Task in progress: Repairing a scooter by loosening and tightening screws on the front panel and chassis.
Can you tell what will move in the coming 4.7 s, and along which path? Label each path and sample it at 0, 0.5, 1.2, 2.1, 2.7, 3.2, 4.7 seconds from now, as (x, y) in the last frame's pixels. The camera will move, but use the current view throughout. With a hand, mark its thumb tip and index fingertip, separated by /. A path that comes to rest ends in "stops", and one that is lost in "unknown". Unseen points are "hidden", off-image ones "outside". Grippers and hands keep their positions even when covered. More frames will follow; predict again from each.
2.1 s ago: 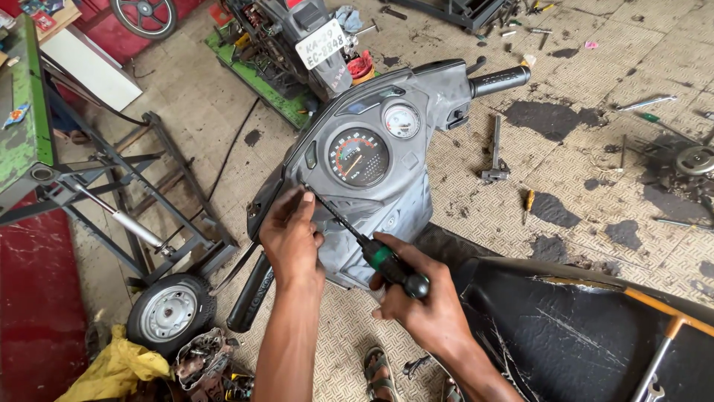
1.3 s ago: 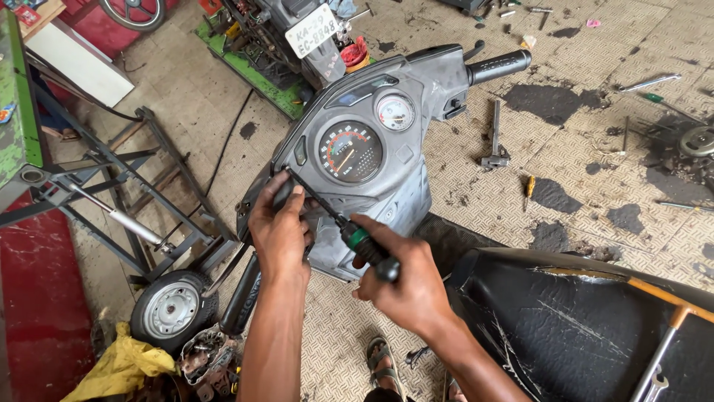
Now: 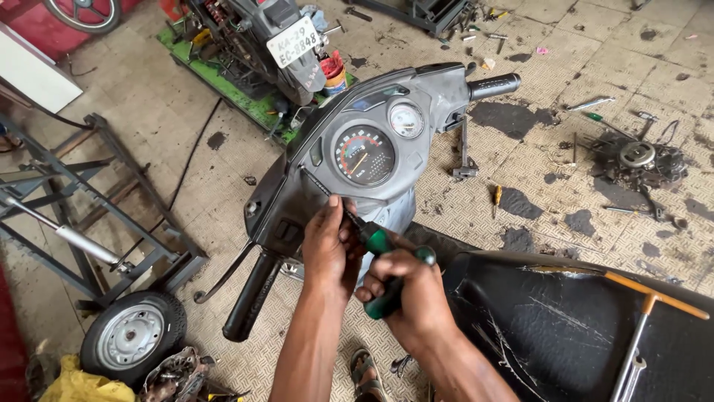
left hand: (331, 196)/(348, 211) (342, 210)/(359, 218) (366, 227)/(380, 241) (372, 224)/(380, 240) (372, 212)/(372, 233) (383, 218)/(383, 231) (374, 204)/(376, 220)
right hand: (382, 275)/(376, 229) (387, 276)/(373, 221) (390, 274)/(394, 232) (398, 314)/(438, 222) (409, 289)/(416, 249) (398, 297)/(464, 221) (398, 300)/(392, 255)

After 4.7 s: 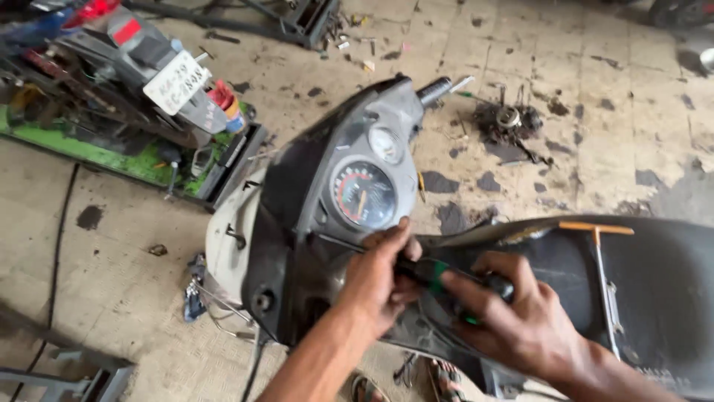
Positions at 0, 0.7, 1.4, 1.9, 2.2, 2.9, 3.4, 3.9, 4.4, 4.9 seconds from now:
green and black T-handle screwdriver: (433, 275) (435, 285) (451, 285) (460, 286) (455, 289) (456, 277) (446, 278) (444, 281) (441, 283) (440, 275)
left hand: (406, 227)/(409, 244) (438, 263)/(435, 274) (449, 269)/(443, 281) (455, 265)/(441, 267) (457, 269)/(447, 277) (454, 268)/(447, 273) (440, 266)/(435, 274) (435, 272)/(437, 271) (438, 270)/(432, 271) (435, 269)/(423, 277)
right hand: (461, 319)/(451, 275) (482, 271)/(466, 258) (495, 280)/(474, 269) (482, 274)/(471, 261) (484, 273)/(477, 268) (491, 273)/(482, 277) (483, 270)/(469, 284) (486, 272)/(465, 279) (492, 268)/(473, 278) (494, 277)/(478, 270)

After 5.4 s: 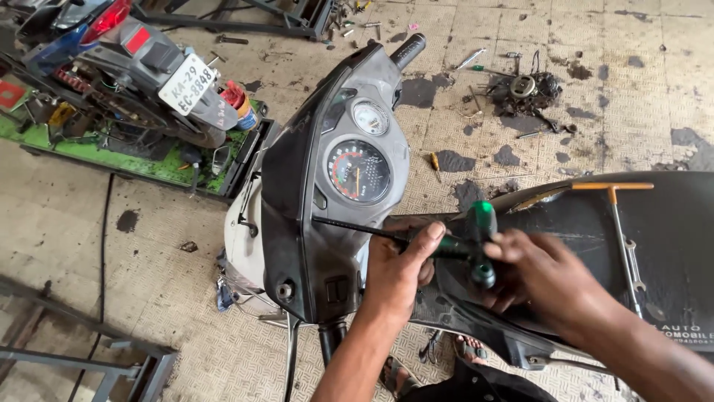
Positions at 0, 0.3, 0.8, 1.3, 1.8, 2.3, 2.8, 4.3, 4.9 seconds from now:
green and black T-handle screwdriver: (448, 246) (448, 248) (452, 248) (450, 244) (429, 250) (433, 245) (513, 248) (561, 228) (563, 229)
left hand: (439, 230)/(434, 234) (438, 227)/(437, 234) (444, 230)/(442, 234) (440, 231)/(439, 236) (418, 221)/(425, 241) (398, 207)/(422, 229) (400, 248)/(421, 252) (464, 180)/(456, 173) (455, 173)/(452, 169)
right hand: (502, 240)/(486, 239) (490, 251)/(494, 246) (493, 228)/(479, 242) (493, 243)/(491, 249) (460, 280)/(431, 232) (461, 275)/(430, 230) (539, 278)/(520, 236) (587, 237)/(559, 215) (587, 243)/(560, 214)

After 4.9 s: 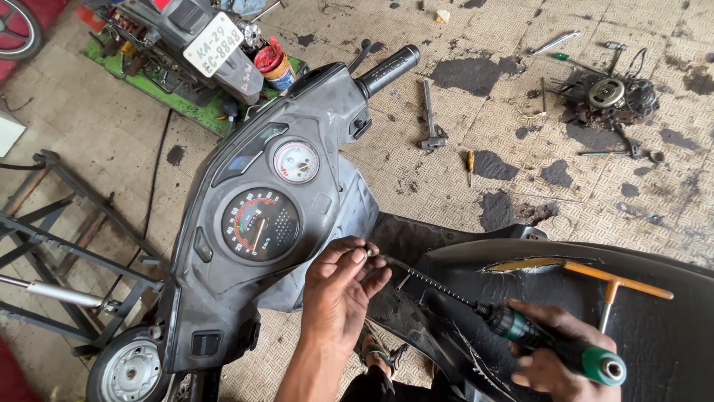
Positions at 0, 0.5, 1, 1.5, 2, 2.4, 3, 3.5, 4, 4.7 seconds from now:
green and black T-handle screwdriver: (513, 325) (503, 322) (497, 326) (452, 286) (415, 190) (400, 158) (394, 140) (386, 143) (409, 140) (418, 162)
small metal screw: (371, 252) (367, 251) (370, 257) (337, 198) (315, 135) (297, 120) (291, 121) (291, 121) hidden hidden
left hand: (359, 255)/(361, 247) (360, 256)/(358, 247) (365, 259)/(362, 248) (335, 205)/(328, 199) (327, 147)/(315, 129) (328, 140)/(302, 114) (328, 135)/(308, 121) (360, 119)/(385, 128) (368, 116)/(389, 125) (385, 134)/(396, 139)
right hand: (534, 353)/(517, 306) (524, 341)/(512, 302) (521, 359)/(499, 312) (475, 316)/(461, 270) (436, 221)/(423, 173) (421, 183)/(405, 149) (416, 160)/(397, 123) (417, 135)/(424, 128) (470, 164)/(469, 151) (486, 160)/(481, 168)

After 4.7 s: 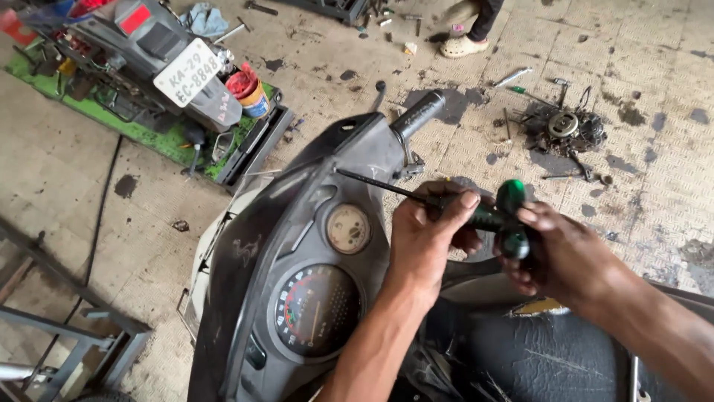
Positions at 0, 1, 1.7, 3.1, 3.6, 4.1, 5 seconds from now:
green and black T-handle screwdriver: (474, 214) (481, 208) (492, 195) (478, 204) (476, 202) (480, 209) (476, 198)
left hand: (470, 196)/(472, 198) (476, 185)/(475, 197) (477, 185)/(476, 193) (473, 187)/(471, 192) (467, 183)/(469, 196) (469, 199)/(467, 192) (469, 190)/(460, 188)
right hand: (537, 211)/(519, 215) (566, 195)/(553, 187) (551, 197)/(531, 210) (538, 216)/(522, 225) (553, 202)/(532, 208) (549, 196)/(532, 194) (549, 196)/(534, 189)

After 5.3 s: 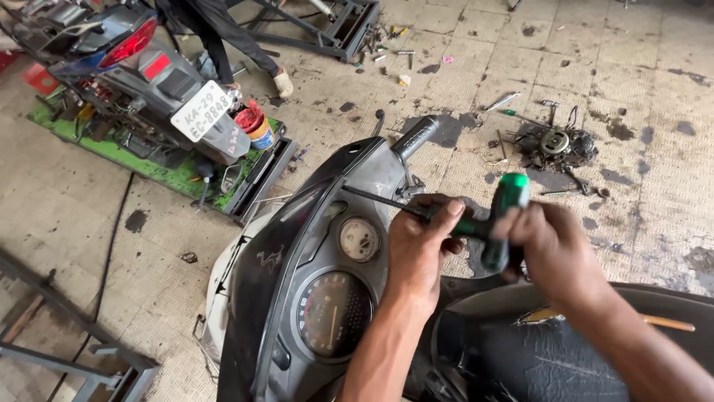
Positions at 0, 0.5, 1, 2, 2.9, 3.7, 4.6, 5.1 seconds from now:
green and black T-handle screwdriver: (464, 226) (466, 218) (464, 217) (454, 225) (428, 231) (480, 248) (597, 386) outside
scooter handlebar with grey speedometer panel: (329, 307) (329, 307) (329, 307) (329, 307) (313, 309) (326, 303) (327, 284) (357, 283)
left hand: (458, 207)/(454, 209) (456, 206)/(452, 210) (452, 203)/(449, 206) (442, 197)/(440, 210) (330, 155)/(343, 147) (337, 169)/(334, 159) (243, 254)/(254, 234) outside/(256, 363)
right hand: (515, 244)/(510, 216) (524, 222)/(510, 230) (532, 218)/(528, 220) (499, 247)/(516, 198) (453, 257)/(417, 213) (499, 259)/(475, 249) outside/(563, 358) outside

